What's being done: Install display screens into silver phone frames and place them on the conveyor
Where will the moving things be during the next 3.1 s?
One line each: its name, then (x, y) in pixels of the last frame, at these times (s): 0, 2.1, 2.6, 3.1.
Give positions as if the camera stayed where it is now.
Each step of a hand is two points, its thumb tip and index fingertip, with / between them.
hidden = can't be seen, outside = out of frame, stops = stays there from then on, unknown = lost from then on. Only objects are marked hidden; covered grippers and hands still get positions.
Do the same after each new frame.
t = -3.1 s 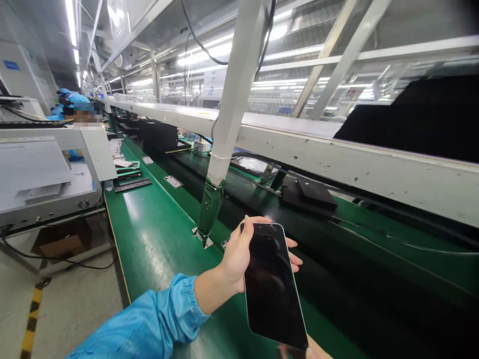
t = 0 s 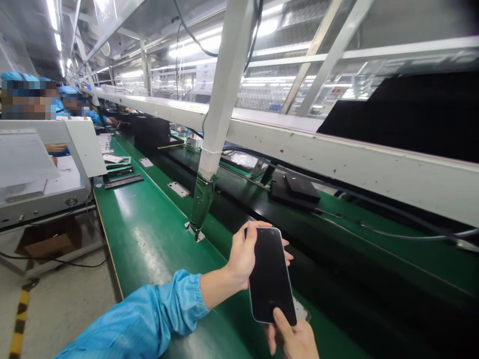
assembled phone with black screen: (270, 276) (318, 296) (316, 305) (342, 292)
silver phone frame: (299, 311) (299, 311) (299, 311) (296, 273)
right hand: (273, 300)/(273, 350) (359, 349)/(349, 355) (361, 357)/(346, 358) (344, 306)/(325, 306)

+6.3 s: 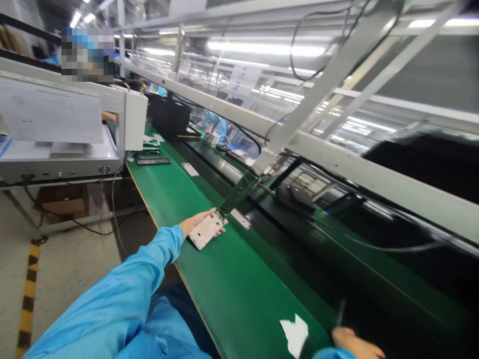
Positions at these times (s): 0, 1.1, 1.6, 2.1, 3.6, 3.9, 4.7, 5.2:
assembled phone with black screen: (341, 314) (470, 334) stops
silver phone frame: (207, 229) (408, 279) (343, 284) (338, 275) (374, 261) (391, 264) (347, 244) (348, 237)
display screen with flex cable: hidden hidden hidden outside (362, 255) (350, 272) (412, 309) (340, 291)
left hand: (224, 214)/(229, 225) (290, 233)/(304, 253) (345, 242)/(378, 271) (339, 235)/(376, 268) (338, 236)/(360, 268) (313, 236)/(356, 273) (301, 217)/(331, 236) (303, 212)/(321, 219)

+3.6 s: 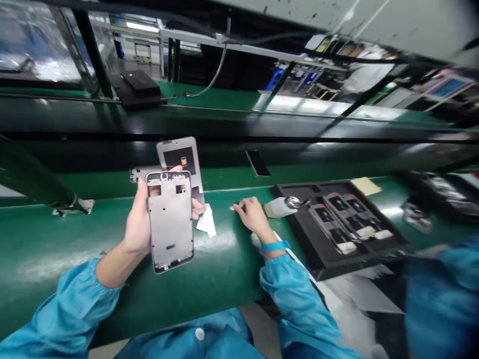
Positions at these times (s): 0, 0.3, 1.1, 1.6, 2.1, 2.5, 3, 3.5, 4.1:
silver phone frame: (171, 220) (173, 224) (158, 210) (154, 202) (151, 202) (159, 205) (163, 218) (162, 233) (152, 213)
display screen with flex cable: (180, 165) (191, 179) (232, 190) (195, 223) (192, 227) (181, 203) (167, 209) (162, 233) (152, 213)
left hand: (146, 171)/(191, 174) (144, 178)/(193, 180) (110, 169)/(157, 156) (102, 164)/(134, 144) (97, 163)/(128, 141) (124, 167)/(139, 146) (154, 190)/(152, 164) (128, 177)/(169, 181) (106, 159)/(143, 164)
right hand: (230, 201)/(240, 211) (223, 200)/(203, 206) (230, 235)/(213, 200) (205, 263)/(194, 219) (203, 265)/(192, 220) (185, 252)/(179, 198) (171, 247)/(169, 198) (193, 221)/(178, 181) (179, 232)/(173, 255)

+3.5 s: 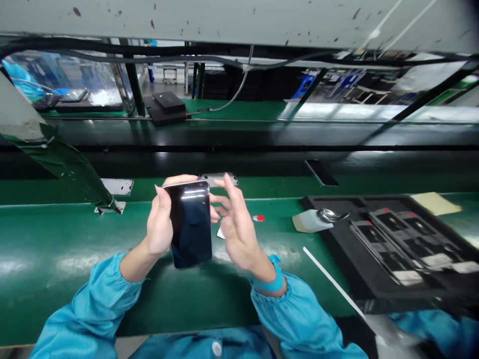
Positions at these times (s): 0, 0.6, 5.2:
silver phone frame: (190, 224) (182, 210) hidden
display screen with flex cable: (190, 224) (182, 210) hidden
left hand: (166, 175)/(196, 181) (145, 162)/(172, 167) outside
right hand: (217, 218)/(203, 183) (203, 228)/(196, 251) unknown

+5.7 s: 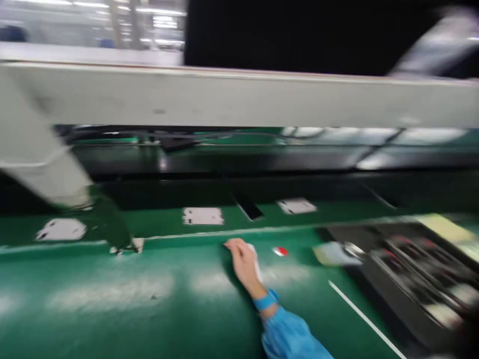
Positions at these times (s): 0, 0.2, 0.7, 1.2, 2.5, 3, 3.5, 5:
silver phone frame: (297, 205) (297, 205) (297, 205) (311, 196) (279, 272) (285, 286) (300, 256) (250, 228)
display screen with flex cable: (412, 286) (412, 286) (412, 286) (436, 255) outside (331, 234) (336, 244) (337, 229)
right hand: (234, 245)/(225, 254) (280, 264)/(264, 268) (434, 271)/(434, 267) (432, 267)/(450, 265) outside (385, 251)/(363, 229) (424, 237)/(375, 232) (373, 251)/(315, 227)

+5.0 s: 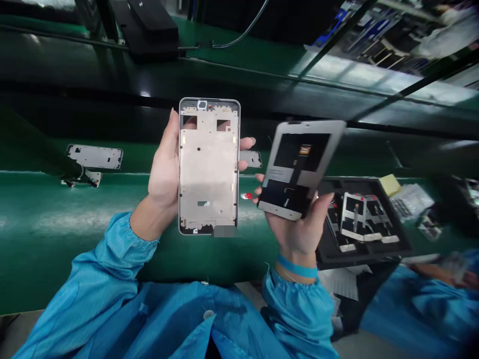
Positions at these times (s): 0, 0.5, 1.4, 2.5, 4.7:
silver phone frame: (209, 167) (204, 157) (206, 158) (222, 186) (251, 141)
display screen with flex cable: (299, 170) (253, 189) (237, 194) (222, 186) (251, 141)
left hand: (168, 106)/(231, 116) (170, 105)/(195, 80) (185, 102)/(206, 82) (206, 122)/(241, 129) (264, 103)/(255, 102)
right hand: (323, 192)/(277, 167) (247, 227)/(255, 185) (236, 229)/(240, 186) (233, 201)/(259, 148) (370, 213)/(379, 214)

